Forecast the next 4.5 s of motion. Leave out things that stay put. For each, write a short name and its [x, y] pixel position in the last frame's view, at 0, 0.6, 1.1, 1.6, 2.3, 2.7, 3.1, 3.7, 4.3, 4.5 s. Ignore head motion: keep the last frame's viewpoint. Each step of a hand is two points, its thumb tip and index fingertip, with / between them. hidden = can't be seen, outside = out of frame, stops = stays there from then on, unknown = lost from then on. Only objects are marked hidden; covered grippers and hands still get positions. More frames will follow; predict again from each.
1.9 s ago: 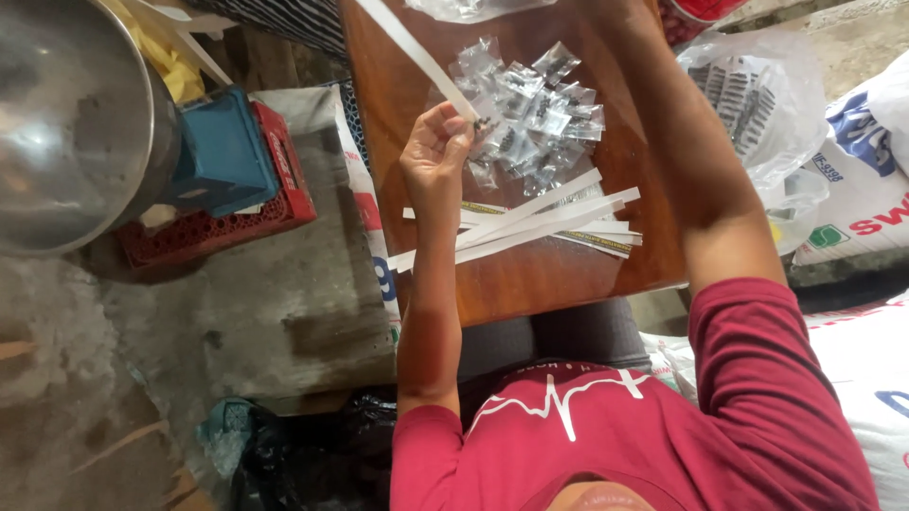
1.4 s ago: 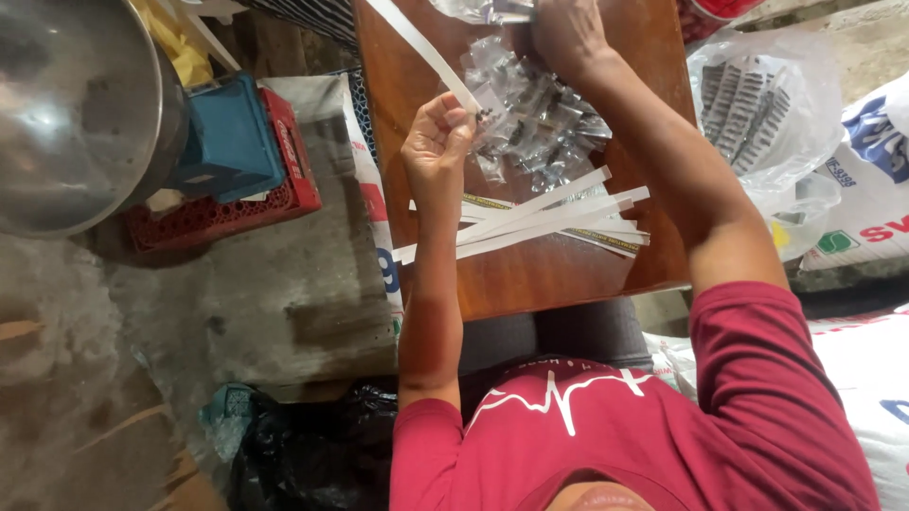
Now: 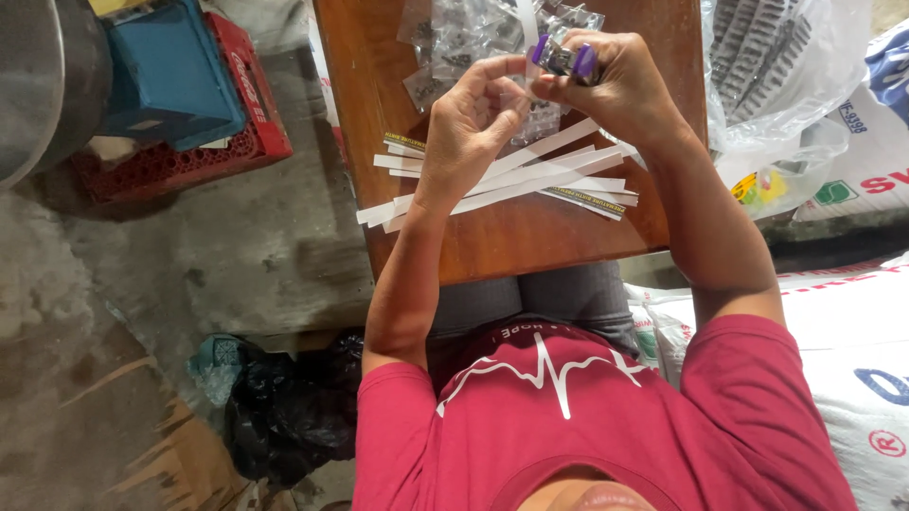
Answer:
purple stapler: [562, 58] [568, 59] [567, 64] [589, 42] [575, 53] [584, 47] [597, 22] [583, 76] [569, 92] [566, 92]
white paper strip with attached packets: [531, 34] [539, 34] [539, 34] [535, 39] [539, 36] [537, 37] [535, 32] [541, 23] [553, 24] [557, 24]
left hand: [527, 104]/[528, 64] [534, 105]/[540, 92] [532, 103]/[541, 92] [533, 103]/[539, 94] [535, 107]/[540, 97] [535, 105]/[538, 95] stops
right hand: [528, 85]/[572, 100] [535, 77]/[588, 90] [534, 85]/[575, 89] [552, 73]/[566, 71] [542, 80]/[600, 88] [549, 73]/[589, 80] [591, 55]/[567, 43] [564, 107]/[566, 54] [546, 118]/[556, 78] [543, 116]/[557, 82]

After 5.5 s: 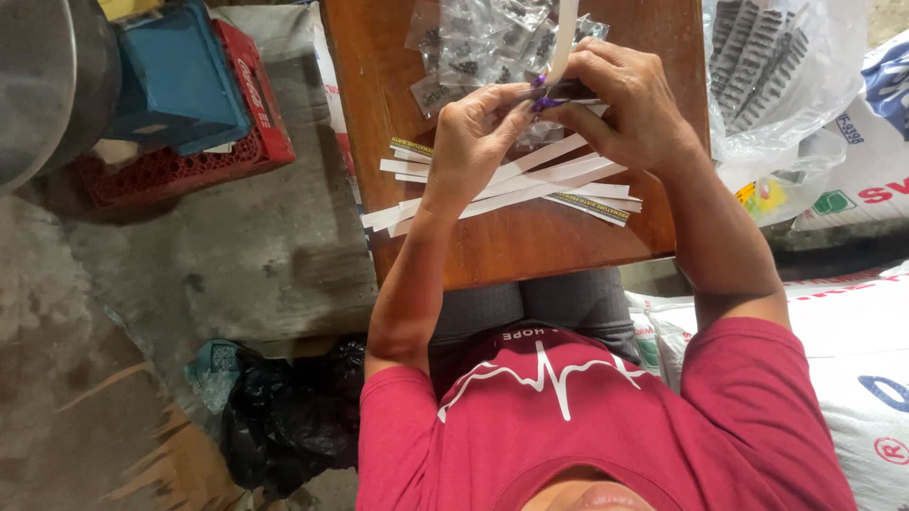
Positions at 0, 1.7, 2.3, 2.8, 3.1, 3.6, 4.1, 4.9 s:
purple stapler: [561, 95] [674, 37] stops
white paper strip with attached packets: [565, 31] [410, 21] [431, 7] [479, 31] [491, 38] [563, 63] [560, 63] [559, 26]
small clear packet of peppercorns: hidden hidden hidden [587, 28] [569, 42] [573, 107] [566, 109] [576, 63]
left hand: [533, 107]/[539, 88] [440, 63]/[444, 66] [465, 66]/[462, 73] [501, 82]/[493, 76] [513, 91]/[498, 79] [562, 135]/[552, 109] [560, 122]/[553, 110] [561, 123]/[555, 95]
right hand: [541, 104]/[547, 83] outside [566, 2]/outside [614, 25]/[598, 21] [581, 37]/[591, 21] [564, 87]/[577, 75] [550, 86]/[575, 78] [575, 57]/[588, 72]

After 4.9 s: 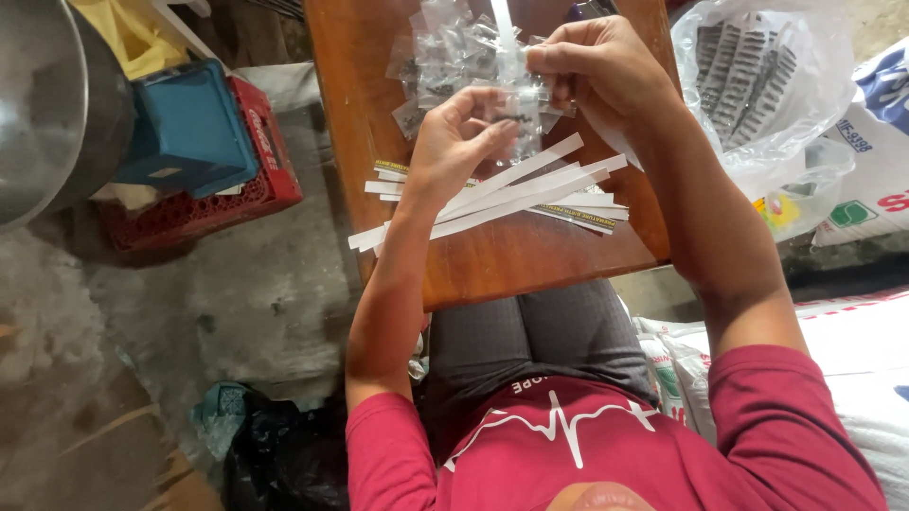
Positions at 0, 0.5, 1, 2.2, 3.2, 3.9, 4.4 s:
white paper strip with attached packets: [506, 35] [493, 52] [499, 53] [511, 50] [517, 51] [487, 33] [494, 38]
small clear packet of peppercorns: [525, 68] [529, 67] [520, 92] [524, 107] [526, 108] [511, 94] [512, 98]
left hand: [519, 127]/[513, 102] [505, 122]/[495, 92] [508, 120]/[501, 93] [515, 116]/[518, 105] [514, 115]/[520, 107] [498, 103]/[502, 94] [502, 109]/[502, 96]
right hand: [523, 62]/[539, 76] [526, 49]/[532, 51] [527, 84]/[528, 73] [514, 88]/[523, 75] [514, 89]/[533, 89] [567, 24]/[591, 4] outside/[596, 22]

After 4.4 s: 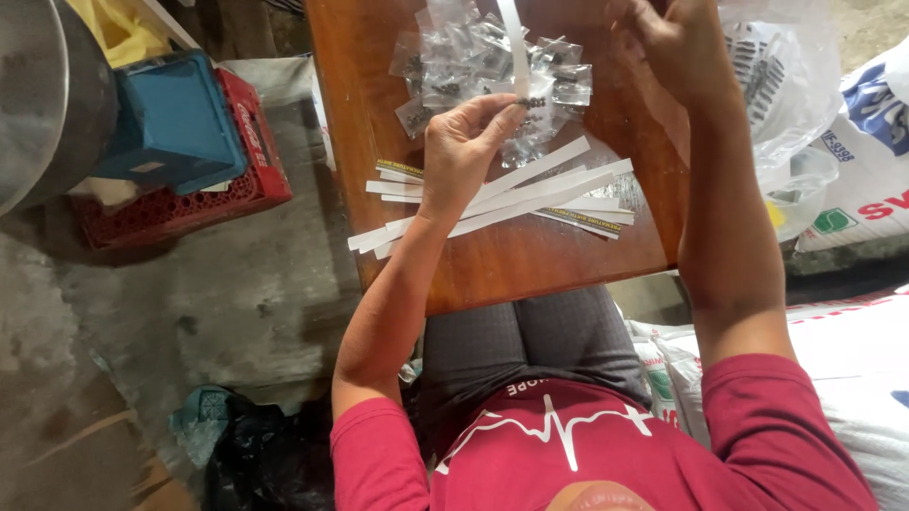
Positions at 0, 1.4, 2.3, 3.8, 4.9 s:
purple stapler: hidden [574, 106] [556, 98] [621, 28] [621, 28]
white paper strip with attached packets: [516, 40] [545, 29] [556, 22] [282, 1] outside
small clear packet of peppercorns: [531, 102] [533, 104] [525, 104] [352, 32] [533, 119]
small clear packet of peppercorns: hidden hidden hidden [441, 23] [541, 94]
left hand: [521, 113]/[521, 100] [533, 118]/[532, 98] [518, 114]/[522, 95] [349, 60]/[347, 47] [519, 117]/[524, 104]
right hand: [628, 2]/[615, 27] [546, 148]/[548, 93] [516, 119]/[536, 94] [436, 45]/[447, 42] [538, 83]/[533, 75]

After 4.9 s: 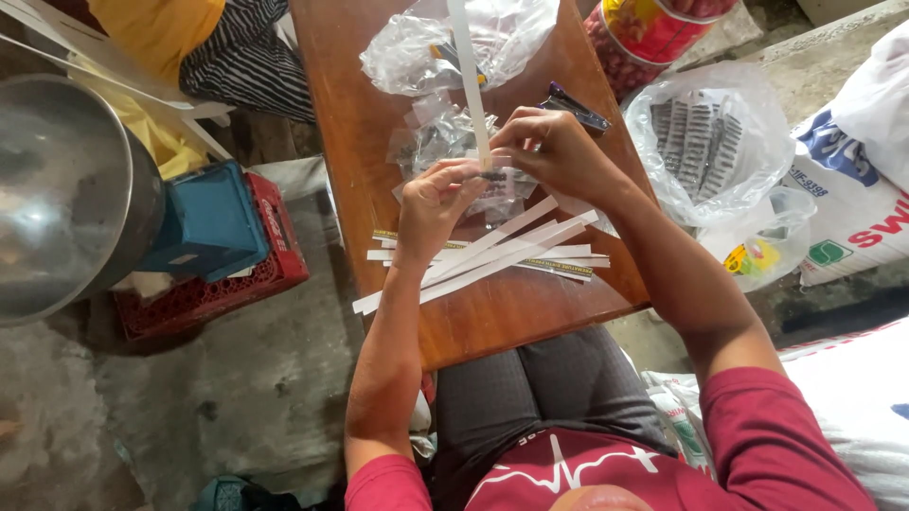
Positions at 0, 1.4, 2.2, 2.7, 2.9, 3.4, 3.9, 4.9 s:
purple stapler: [575, 109] [575, 109] [575, 109] [575, 109] [575, 109] [548, 110] [548, 89] [516, 169]
white paper strip with attached packets: [470, 82] [498, 125] [482, 128] [485, 124] [485, 124] [468, 123] [460, 119] [487, 119]
left hand: [482, 182]/[485, 172] [483, 190]/[504, 180] [493, 184]/[496, 179] [494, 184]/[496, 182] [494, 183]/[494, 176] [482, 179]/[482, 170] [475, 178]/[476, 171] [488, 184]/[485, 171]
right hand: [494, 155]/[489, 150] [494, 160]/[506, 154] [496, 149]/[500, 143] [491, 165]/[502, 167] [491, 163]/[503, 167] [529, 98]/[537, 102] [550, 106]/[542, 105] [498, 202]/[497, 163]

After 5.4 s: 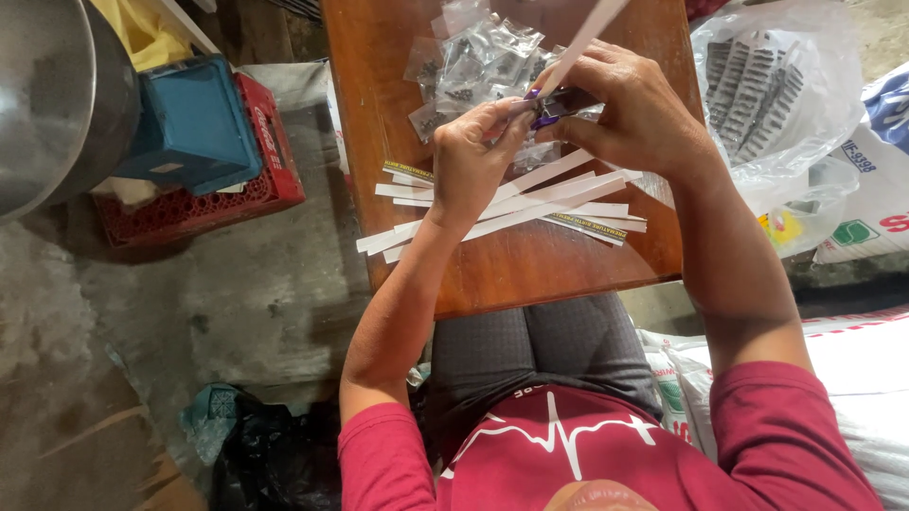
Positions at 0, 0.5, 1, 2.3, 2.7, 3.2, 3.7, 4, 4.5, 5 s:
purple stapler: [561, 104] [551, 104] [609, 23] [681, 16] stops
white paper strip with attached packets: [582, 40] [562, 33] [498, 27] [562, 4] outside [533, 29] [488, 28] [519, 34] [558, 48] [567, 55]
small clear packet of peppercorns: hidden hidden [513, 112] [551, 127] [552, 117] [539, 123] [513, 108] [535, 128] [556, 148] [556, 153]
small clear packet of peppercorns: [531, 111] [523, 110] [514, 93] [554, 114] [553, 105] [539, 111] [513, 90] [535, 109] [558, 132] [559, 136]
small clear packet of peppercorns: hidden hidden hidden [591, 101] [608, 85] [591, 112] [570, 97] [577, 105] [559, 115] [563, 121]
left hand: [529, 118]/[528, 100] [522, 118]/[525, 101] [502, 105]/[502, 93] [542, 132]/[540, 119] [537, 121]/[540, 112] [529, 123]/[534, 113] [497, 97]/[501, 87] [523, 116]/[525, 110] [551, 136]/[552, 137] [540, 145]/[557, 128]
right hand: [531, 134]/[538, 89] [519, 124]/[534, 100] [593, 42]/[615, 4] [566, 63]/[565, 68] [579, 93]/[560, 83] [566, 127]/[537, 106] [561, 79]/[565, 73] [571, 89]/[576, 82] [553, 107]/[572, 97] [556, 113]/[582, 104]

